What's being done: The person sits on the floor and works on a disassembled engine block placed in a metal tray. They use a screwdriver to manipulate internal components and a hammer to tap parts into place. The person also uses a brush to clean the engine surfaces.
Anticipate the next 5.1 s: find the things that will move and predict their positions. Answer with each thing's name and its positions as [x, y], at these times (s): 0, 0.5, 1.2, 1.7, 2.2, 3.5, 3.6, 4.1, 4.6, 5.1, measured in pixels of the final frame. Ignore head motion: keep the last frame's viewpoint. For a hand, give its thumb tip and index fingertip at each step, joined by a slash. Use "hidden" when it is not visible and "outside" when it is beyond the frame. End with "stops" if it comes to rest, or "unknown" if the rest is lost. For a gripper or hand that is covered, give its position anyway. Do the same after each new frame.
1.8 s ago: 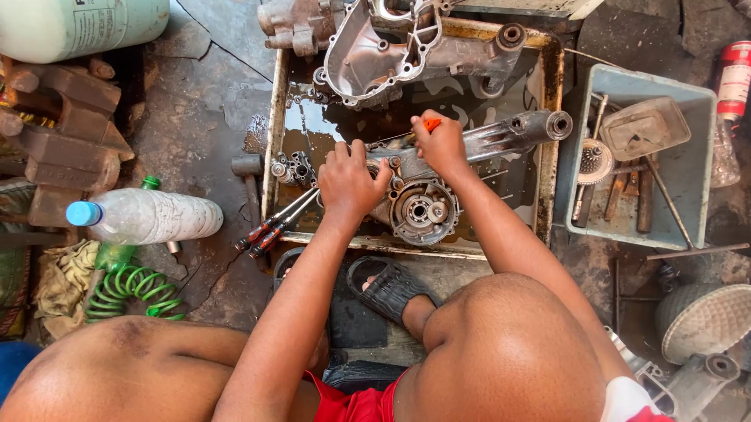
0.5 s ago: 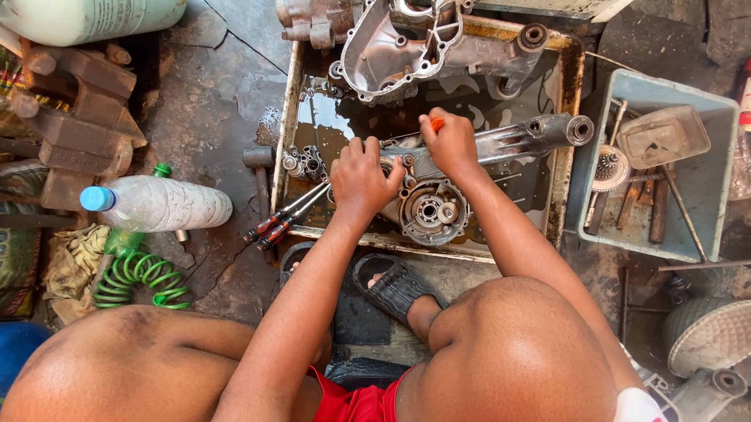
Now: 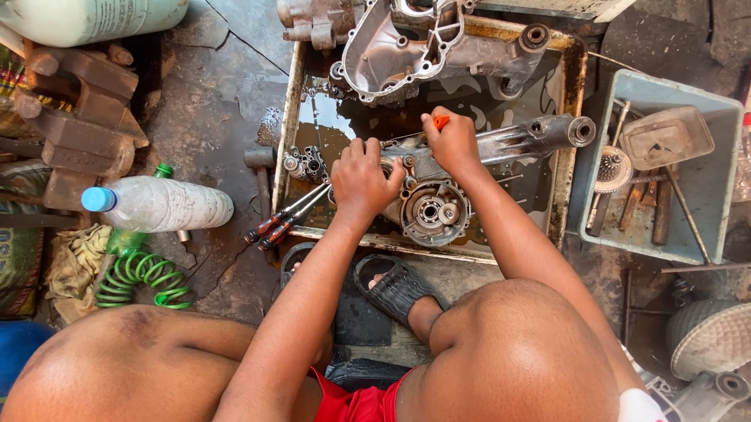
orange-handled paintbrush: [435, 124] [424, 124] [425, 124] [424, 117] [416, 115] [394, 127] [404, 132] [453, 175] [460, 186] [475, 174]
engine crankcase half with long arm: [453, 168] [442, 165] [436, 132] [433, 132] [430, 129] [421, 142] [423, 154] [438, 178] [443, 174] [444, 171]
left hand: [398, 163]/[374, 156] [423, 169]/[414, 158] [418, 155]/[412, 159] [416, 155]/[412, 156] [414, 153]/[410, 155] [408, 164]/[405, 165] [412, 171]/[406, 170] [417, 183]/[400, 158] [421, 185]/[403, 153] [426, 188]/[405, 151]
right hand: [423, 118]/[429, 134] [419, 110]/[417, 126] [424, 103]/[417, 128] [420, 95]/[418, 123] [403, 96]/[402, 123] [389, 104]/[388, 128] [402, 109]/[397, 131] [439, 164]/[433, 163] [447, 179]/[435, 177] [467, 162]/[451, 166]

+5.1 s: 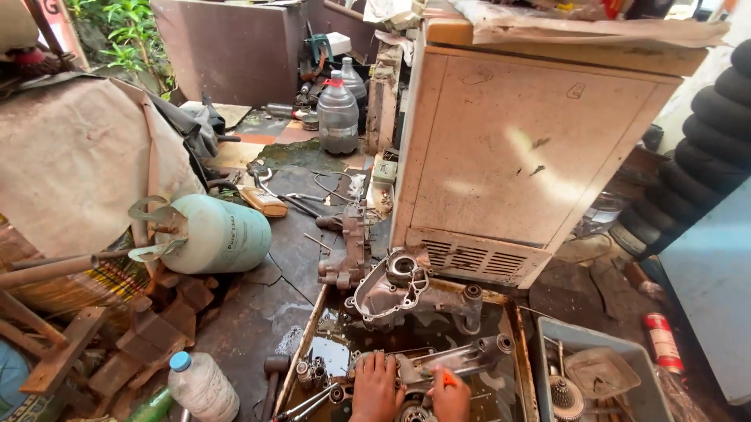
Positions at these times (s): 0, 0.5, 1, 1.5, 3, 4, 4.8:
orange-handled paintbrush: [447, 379] [437, 399] [452, 400] [447, 389] [429, 392] outside outside
engine crankcase half with long arm: [422, 373] [428, 377] [421, 377] [422, 370] [410, 364] [410, 373] [406, 378]
left hand: [409, 387]/[393, 356] [398, 352]/[384, 359] [392, 359]/[383, 360] stops
right hand: [439, 367]/[428, 372] [420, 386]/[416, 402] [444, 385]/[437, 383] [436, 378]/[433, 375] [424, 380]/[411, 387] outside outside

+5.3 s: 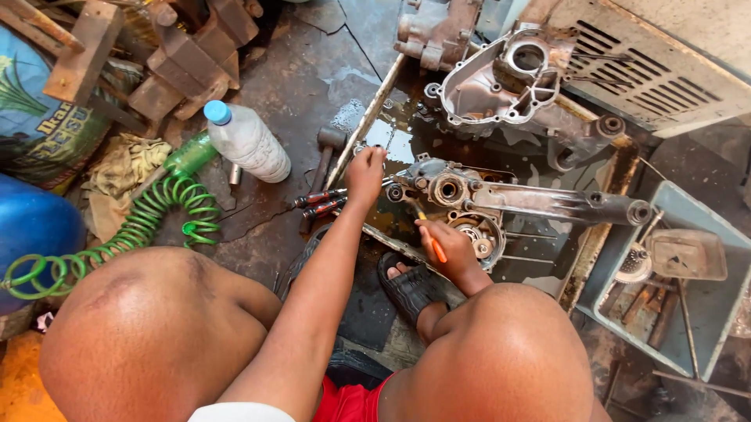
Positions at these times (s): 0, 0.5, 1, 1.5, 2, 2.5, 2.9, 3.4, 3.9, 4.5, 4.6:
orange-handled paintbrush: [429, 233] [421, 222] [410, 223] [404, 229] [418, 229] [430, 224] [434, 223] [422, 233] [414, 237] [412, 232] [411, 231]
engine crankcase half with long arm: [483, 203] [479, 205] [476, 205] [475, 204] [474, 204] [479, 201] [480, 201] [485, 200] [484, 199] [477, 190] [476, 187]
left hand: [380, 151]/[386, 156] [378, 178]/[391, 186] [390, 182]/[396, 186] [392, 186]/[393, 188] [398, 167]/[395, 178] [414, 167]/[405, 172] [401, 179]/[396, 180] [403, 174]/[400, 166] [414, 166]/[404, 168] [403, 169]/[402, 167] [403, 166]/[402, 165]
right hand: [420, 231]/[413, 224] [412, 210]/[406, 207] [402, 223]/[394, 213] [396, 228]/[388, 220] [414, 230]/[404, 222] [425, 228]/[416, 214] [429, 223]/[419, 210] [418, 236]/[411, 228] [412, 249]/[407, 237] [410, 241]/[402, 227] [409, 242]/[401, 228]

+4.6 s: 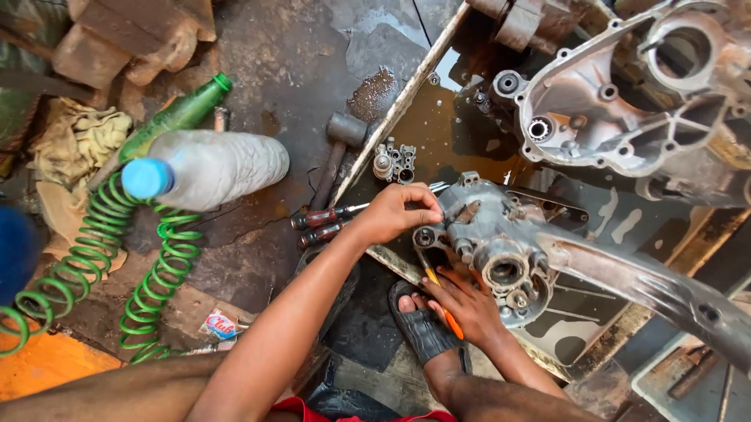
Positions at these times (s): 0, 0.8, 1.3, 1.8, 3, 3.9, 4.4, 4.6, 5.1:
orange-handled paintbrush: [437, 290] [435, 292] [437, 294] [439, 291] [439, 290] [622, 254] [555, 247] stops
black rubber mallet: [334, 159] [334, 159] [334, 159] [339, 161] [358, 236] [365, 233] [365, 238] [370, 226] [378, 203]
left hand: [441, 220]/[439, 214] [375, 265]/[363, 247] [309, 253]/[301, 251] [339, 184]/[320, 177] [352, 247]/[345, 253] [358, 238]/[356, 262] [356, 235]/[355, 263] [362, 224]/[365, 262] [371, 202]/[372, 248]
right hand: [433, 303]/[425, 283] [432, 306]/[424, 288] [432, 306]/[427, 289] [435, 303]/[429, 287] [437, 300]/[429, 285] [610, 289]/[592, 262] [518, 273]/[519, 255] stops

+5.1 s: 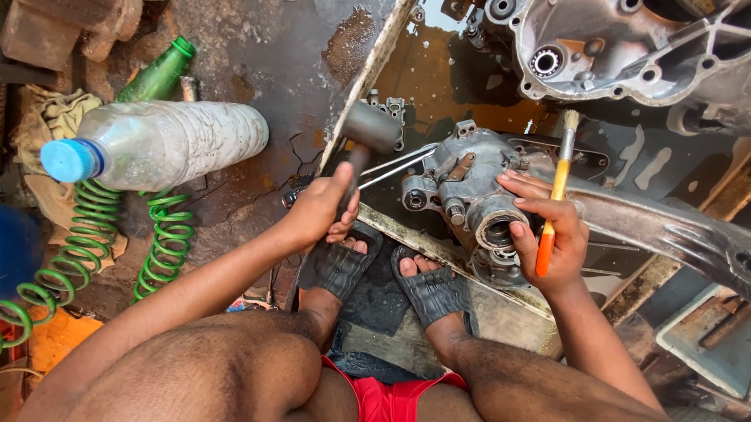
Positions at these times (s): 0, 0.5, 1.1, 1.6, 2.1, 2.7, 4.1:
black rubber mallet: [356, 162] [383, 187] [374, 172] [368, 162] [381, 141] [381, 156] [386, 137]
left hand: [346, 161]/[353, 212] [376, 188]/[360, 229] [369, 176]/[360, 221] [360, 168]/[341, 207] [378, 152]/[344, 177] [381, 157]/[339, 182] [389, 156]/[350, 177]
right hand: [512, 223]/[516, 204] [511, 224]/[515, 205] [511, 223]/[516, 205] [510, 223]/[516, 207] [509, 224]/[516, 208] [481, 252]/[511, 210] [478, 243]/[519, 209]

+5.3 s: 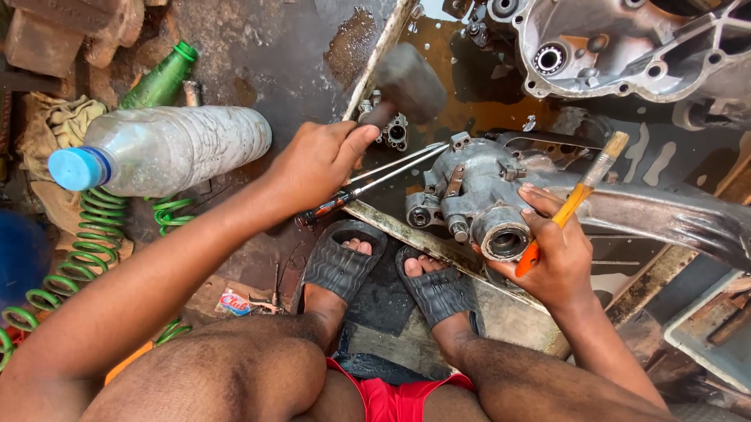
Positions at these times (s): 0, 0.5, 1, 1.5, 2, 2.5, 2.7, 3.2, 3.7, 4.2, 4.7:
orange-handled paintbrush: [573, 203] [574, 203] [572, 204] [573, 204] [567, 203] [566, 205] [569, 207] [567, 210] [584, 231] [575, 319] [552, 316]
black rubber mallet: [379, 115] [374, 142] [377, 202] [366, 155] [369, 137] [353, 124] [380, 173] [334, 109] [327, 106] stops
engine crankcase half with long arm: [539, 209] [538, 209] [536, 211] [538, 211] [532, 209] [531, 210] [534, 211] [535, 212] [541, 214] [552, 224] [564, 236]
left hand: [374, 128]/[358, 161] [368, 152]/[352, 190] [373, 205]/[337, 221] [366, 173]/[333, 190] [365, 144]/[343, 176] [352, 145]/[353, 183] [379, 199]/[341, 202] [333, 128]/[323, 151] [328, 131]/[312, 138] [348, 174]/[328, 144] [492, 289]/[570, 253]
right hand: [482, 253]/[524, 217] [483, 251]/[525, 217] [485, 252]/[525, 218] [484, 253]/[525, 219] [480, 258]/[521, 219] [482, 258]/[522, 222] [485, 259]/[523, 224] [485, 263]/[524, 225] [518, 280]/[541, 233] [572, 313]/[565, 298] [549, 302]/[536, 299]

